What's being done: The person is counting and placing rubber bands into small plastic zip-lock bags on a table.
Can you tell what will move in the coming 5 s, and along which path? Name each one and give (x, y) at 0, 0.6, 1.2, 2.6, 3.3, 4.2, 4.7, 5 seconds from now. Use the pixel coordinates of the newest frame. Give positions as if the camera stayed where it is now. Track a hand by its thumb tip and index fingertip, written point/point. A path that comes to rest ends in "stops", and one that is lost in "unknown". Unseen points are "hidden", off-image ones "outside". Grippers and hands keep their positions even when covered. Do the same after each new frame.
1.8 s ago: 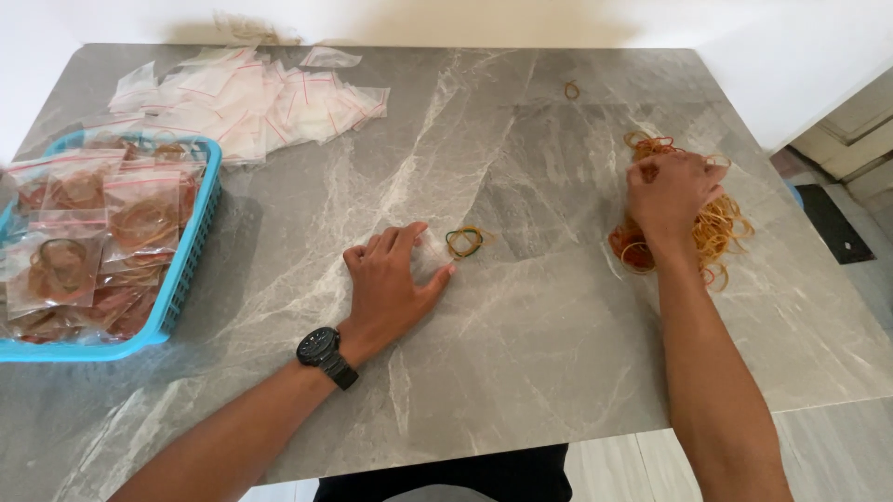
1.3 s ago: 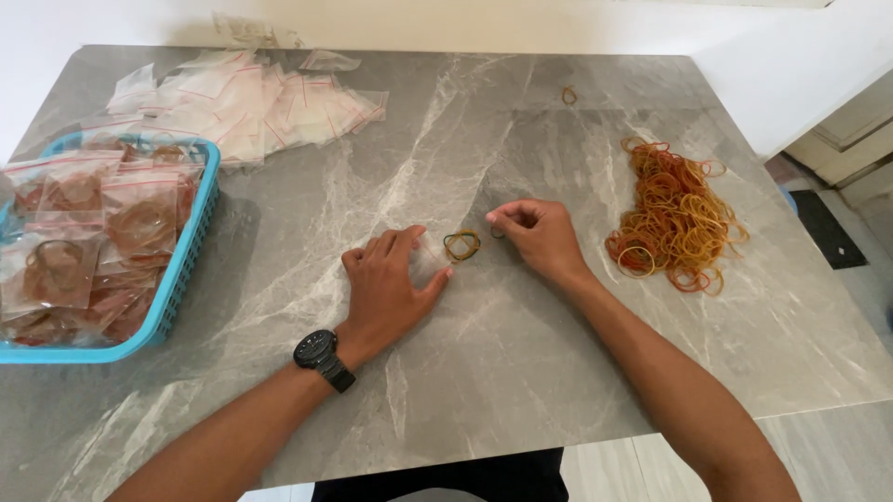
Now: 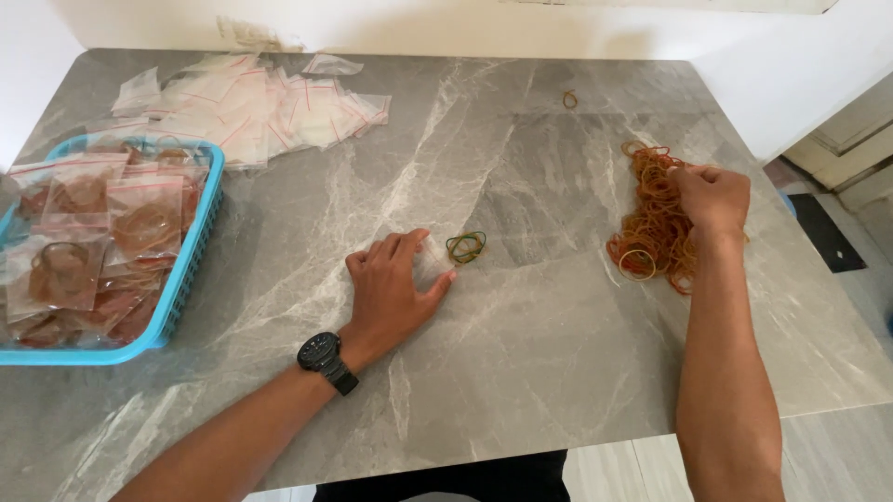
right hand: (674, 170)/(673, 185) (496, 221)/(502, 219) (561, 195)/(572, 193) (469, 257)/(468, 249) (643, 190)/(658, 191) (542, 193)/(546, 190) (485, 242)/(482, 224) (606, 193)/(621, 195)

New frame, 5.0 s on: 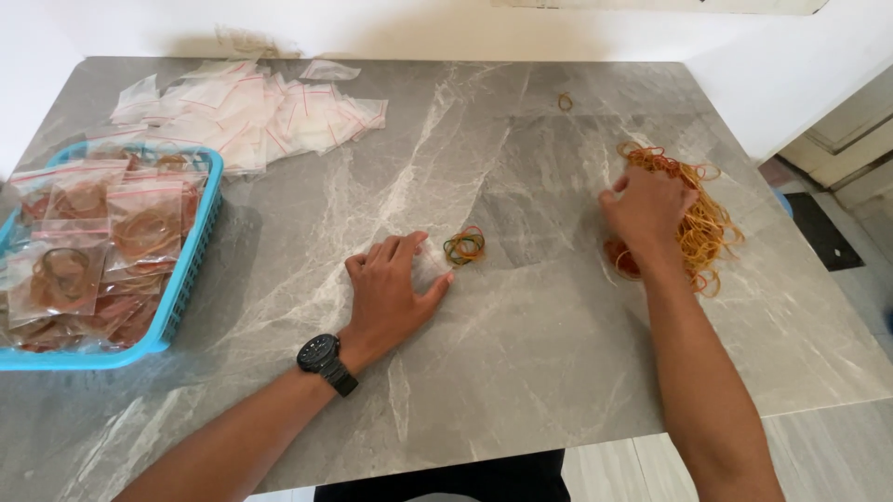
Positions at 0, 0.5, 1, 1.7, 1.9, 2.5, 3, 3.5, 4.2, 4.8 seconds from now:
small bunch of rubber bands: (463, 247) (463, 247) (463, 247) (463, 247) (463, 247) (463, 247) (463, 247) (461, 249) (464, 249) (454, 271)
left hand: (451, 275)/(425, 237) (448, 280)/(428, 242) (448, 277)/(425, 238) (449, 276)/(425, 238) (449, 274)/(426, 236) (449, 277)/(426, 239) (450, 276)/(427, 238) (451, 278)/(426, 237) (453, 286)/(435, 240) (461, 296)/(453, 247)
right hand: (601, 194)/(617, 195) (663, 179)/(651, 179) (579, 188)/(575, 187) (522, 215)/(527, 210) (602, 191)/(613, 190) (646, 184)/(647, 189) (529, 198)/(530, 199) (465, 267)/(467, 252) (465, 259)/(471, 259) (459, 256)/(442, 275)

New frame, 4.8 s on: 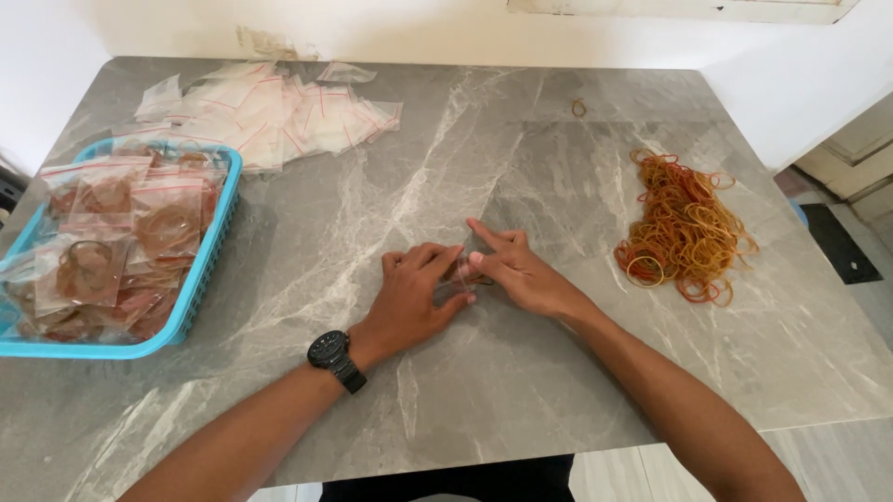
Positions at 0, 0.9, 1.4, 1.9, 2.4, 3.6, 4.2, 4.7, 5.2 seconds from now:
small bunch of rubber bands: (466, 272) (448, 283) (444, 284) (447, 284) (443, 287) (444, 290) hidden hidden hidden
dark green rubber band: hidden (485, 287) (486, 271) (463, 276) (454, 277) (471, 281) (494, 274) (486, 286) hidden
left hand: (471, 298)/(465, 249) (476, 297)/(466, 246) (481, 303)/(460, 247) (482, 303)/(465, 251) (481, 298)/(463, 257) (475, 298)/(460, 258) (483, 297)/(475, 258) (474, 301)/(458, 256) (486, 302)/(479, 264)
right hand: (471, 257)/(454, 276) (488, 272)/(485, 262) (487, 290)/(492, 286) (468, 280)/(462, 282) (459, 283)/(464, 318) (488, 267)/(463, 278) (481, 289)/(512, 320) (489, 278)/(481, 311) (487, 295)/(482, 331)

